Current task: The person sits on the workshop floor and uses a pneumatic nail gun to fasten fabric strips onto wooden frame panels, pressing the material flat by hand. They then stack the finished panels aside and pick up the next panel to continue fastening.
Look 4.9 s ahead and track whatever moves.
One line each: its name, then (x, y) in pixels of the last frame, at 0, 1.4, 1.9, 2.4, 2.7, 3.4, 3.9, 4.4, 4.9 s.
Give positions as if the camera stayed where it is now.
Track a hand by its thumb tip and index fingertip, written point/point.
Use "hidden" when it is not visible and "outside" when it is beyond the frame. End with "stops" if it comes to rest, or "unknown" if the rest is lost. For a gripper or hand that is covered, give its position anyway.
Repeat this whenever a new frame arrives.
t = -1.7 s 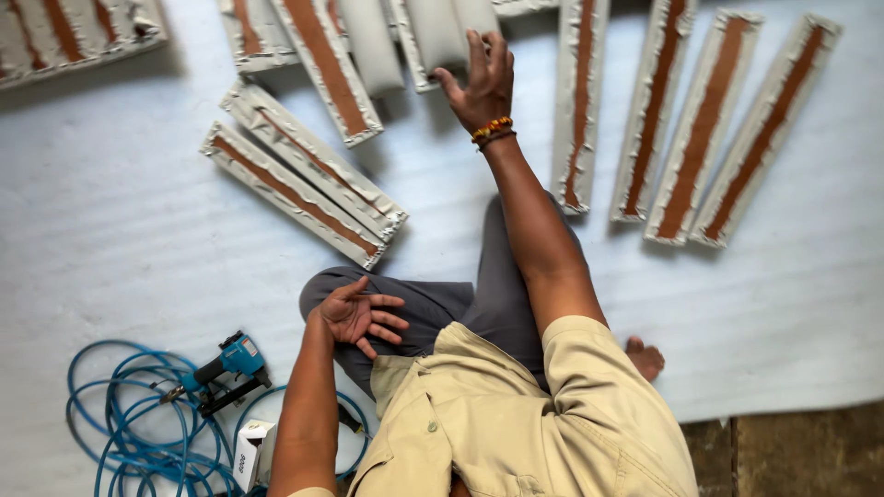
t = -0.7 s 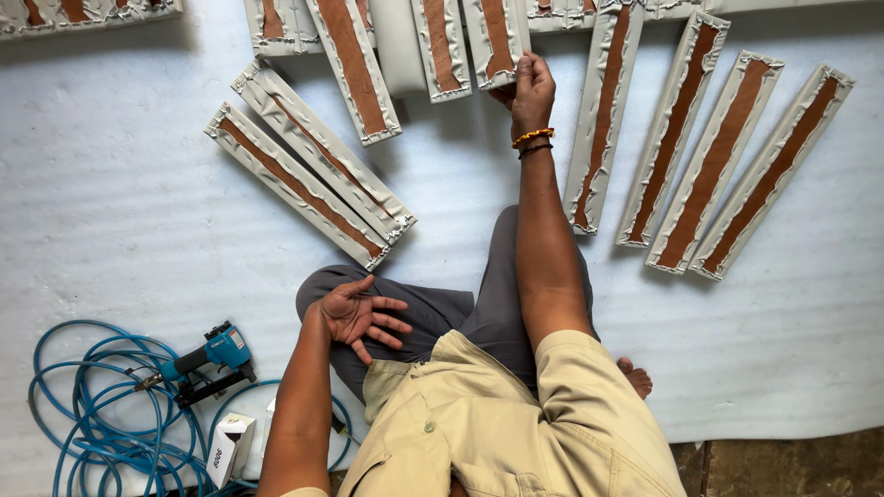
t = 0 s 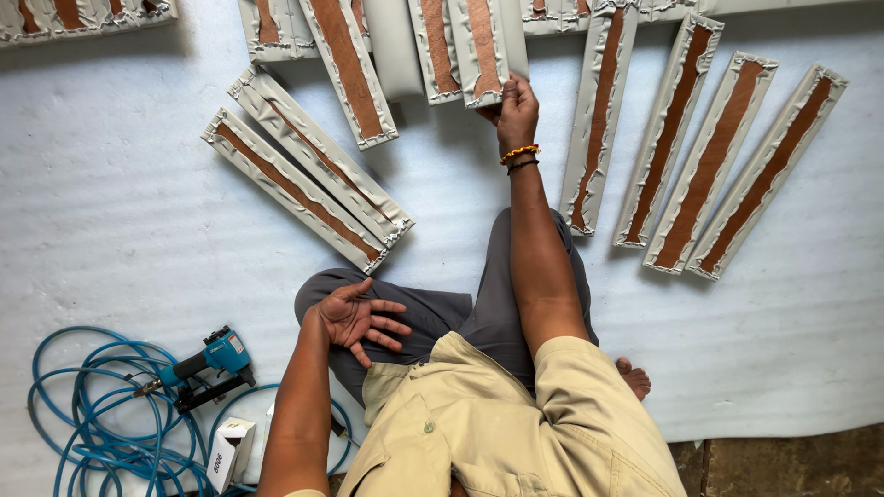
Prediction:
fabric-wrapped wooden panel: (479, 48) (633, 145) (648, 148) (650, 153) (627, 151) (627, 153) (788, 220) (719, 207) (688, 207)
left hand: (370, 278)/(405, 311) (361, 275)/(398, 306) (359, 276)/(398, 307) (360, 275)/(398, 305) (358, 274)/(396, 304) (356, 272)/(395, 301) (354, 272)/(392, 300) stops
right hand: (510, 72)/(498, 63) (636, 212)/(639, 199) (644, 213)/(666, 205) (649, 207)/(666, 201) (599, 204)/(626, 198) (602, 197)/(630, 202) (778, 198)/(793, 195) (726, 244)/(725, 237) (661, 239)/(662, 239)

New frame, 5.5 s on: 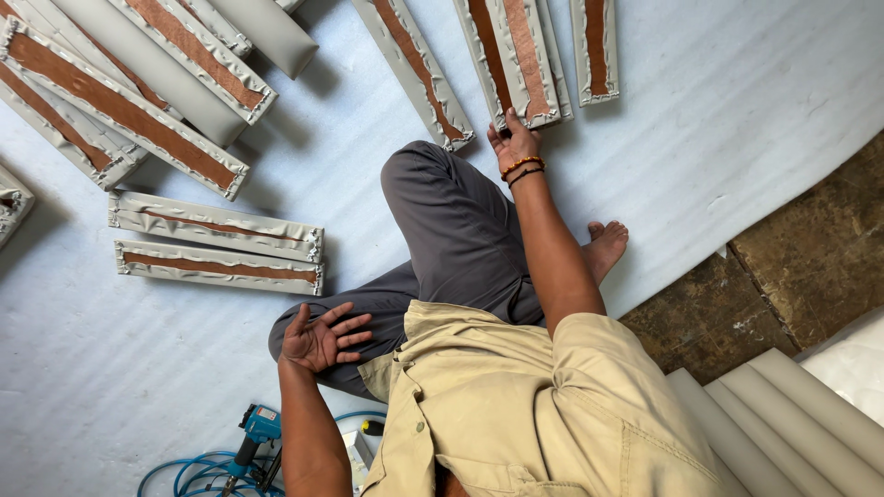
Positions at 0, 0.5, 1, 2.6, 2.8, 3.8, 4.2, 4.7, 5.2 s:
fabric-wrapped wooden panel: (526, 58) (526, 59) (463, 68) (457, 37) stops
long fabric-wrapped panel with narrow wood strip: (413, 72) (413, 72) (413, 72) (413, 72) (413, 72) (413, 72) (413, 72) (387, 17) (359, 13)
fabric-wrapped panel with wide light wood strip: (557, 66) (557, 66) (557, 66) (557, 66) (557, 66) (545, 33) (502, 14) stops
right hand: (507, 99)/(506, 108) (535, 98)/(536, 111) (480, 112)/(479, 123) unknown

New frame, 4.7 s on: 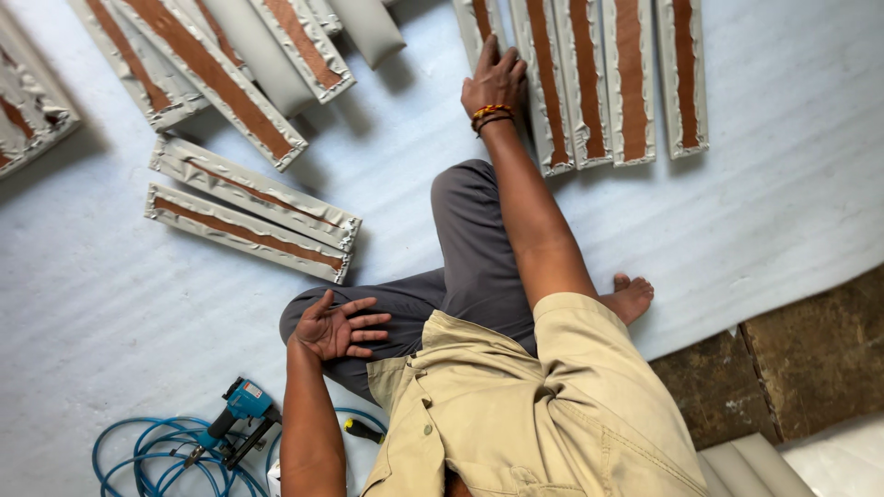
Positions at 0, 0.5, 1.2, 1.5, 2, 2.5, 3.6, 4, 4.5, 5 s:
long fabric-wrapped panel with narrow wood strip: (483, 34) (461, 26) (471, 26) (476, 43) (469, 56) stops
fabric-wrapped panel with thin wood slit: (367, 29) (367, 29) (367, 29) (367, 29) (357, 18) (368, 30) (352, 33) (348, 27) (358, 72) (337, 228)
left hand: (328, 290)/(375, 301) (334, 289)/(380, 300) (341, 282)/(386, 295) (343, 281)/(388, 295) (345, 284)/(389, 298) (344, 289)/(388, 302) (344, 290)/(388, 303) (345, 290)/(389, 304) (339, 287)/(382, 300) (383, 245)/(354, 236)
right hand: (463, 74)/(498, 14) outside (515, 57)/(496, 52) (517, 91)/(504, 85) (389, 20)/(391, 42) (415, 57)/(403, 41) (353, 5)/outside outside (378, 71)/(383, 81) (396, 256)/(411, 254)

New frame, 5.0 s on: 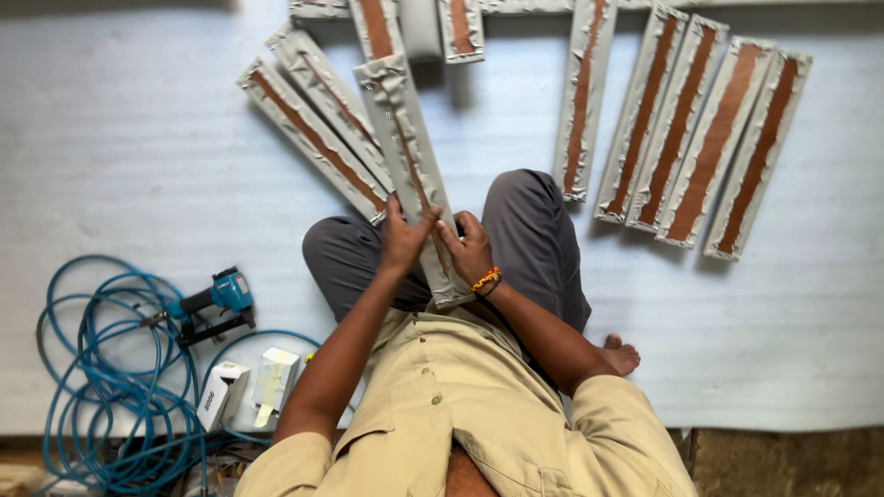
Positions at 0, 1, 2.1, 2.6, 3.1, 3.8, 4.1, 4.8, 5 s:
fabric-wrapped panel with thin wood slit: (412, 173) (391, 214) (373, 176) (359, 150) (491, 87) (391, 135) (351, 126) (303, 95) (262, 88)
fabric-wrapped panel with narrow wood strip: (312, 141) (312, 141) (312, 141) (312, 141) (312, 141) (312, 141) (312, 141) (308, 150) (274, 153)
left hand: (435, 209)/(410, 191) (395, 244)/(378, 221) (386, 211)/(367, 195) (393, 213)/(350, 184) (428, 228)/(406, 188) (422, 198)/(411, 183) (390, 172)/(374, 159) (322, 154)/(289, 149) (289, 155)/(254, 154)
right hand: (441, 225)/(452, 230) (426, 250)/(443, 252) (417, 206)/(416, 200) (427, 184)/(424, 171) (554, 103)/(551, 87) (428, 197)/(457, 157) (401, 194)/(403, 175) (353, 148)/(359, 129) (316, 142)/(322, 125)

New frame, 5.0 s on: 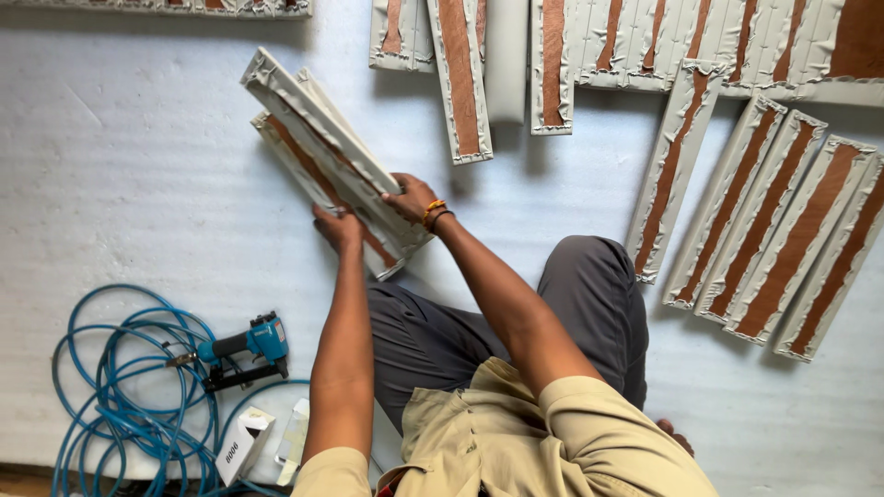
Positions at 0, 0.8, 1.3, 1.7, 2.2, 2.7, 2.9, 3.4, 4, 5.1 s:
fabric-wrapped panel with thin wood slit: (327, 135) (377, 146) stops
fabric-wrapped panel with wide dark wood strip: (460, 76) (460, 76) (459, 76) (540, 141) (434, 136) (442, 158) stops
fabric-wrapped wooden panel: (552, 64) (552, 64) (552, 64) (552, 64) (552, 64) (552, 64) (552, 64) (549, 82) (545, 80) (243, 211)
fabric-wrapped panel with narrow wood strip: (325, 193) (294, 168) (299, 166) (310, 185) stops
fabric-wrapped panel with thin wood slit: (338, 117) (329, 148) (332, 144) (338, 162) stops
left hand: (338, 195)/(302, 191) (403, 198)/(363, 164) (399, 194)/(366, 163) (467, 179)/(421, 139) (443, 170)/(435, 158) (446, 205)/(422, 181) (468, 246)/(468, 233) (404, 313)/(435, 330) (400, 284)/(432, 316) (296, 229)/(251, 249)
right hand: (373, 192)/(379, 171) (413, 202)/(427, 186) (469, 135)/(479, 133) (622, 142)/(643, 121) (456, 187)/(463, 170) (486, 173)/(493, 178) (547, 113)/(584, 108) (539, 140)/(540, 129) (529, 144)/(534, 132) (383, 265)/(380, 247)

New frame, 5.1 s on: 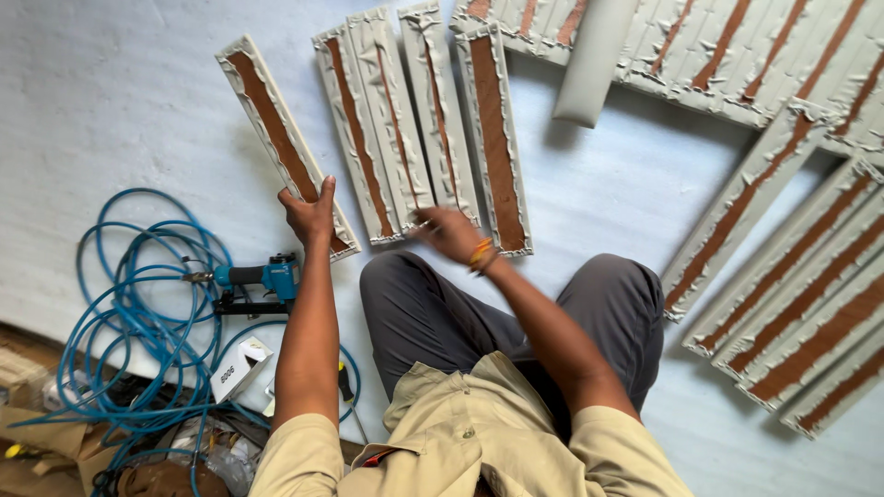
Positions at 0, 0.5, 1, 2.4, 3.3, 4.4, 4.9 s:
fabric-wrapped wooden panel: (286, 145) (320, 149) (323, 157) stops
padded grey fabric-wrapped panel: (594, 61) (597, 58) (419, 112) (456, 347) (547, 209) (489, 259) (489, 259)
left hand: (333, 175)/(285, 184) (335, 176)/(296, 182) (407, 138)/(447, 125) (441, 289)/(442, 254) (424, 262)/(414, 238) (485, 334)/(488, 319) (501, 312)/(500, 296)
right hand: (410, 233)/(412, 214) (584, 101)/(584, 104) (456, 271)/(445, 262) (462, 308)/(469, 285) (542, 191)/(565, 185) (682, 343)/(668, 347) (704, 399)/(679, 375)

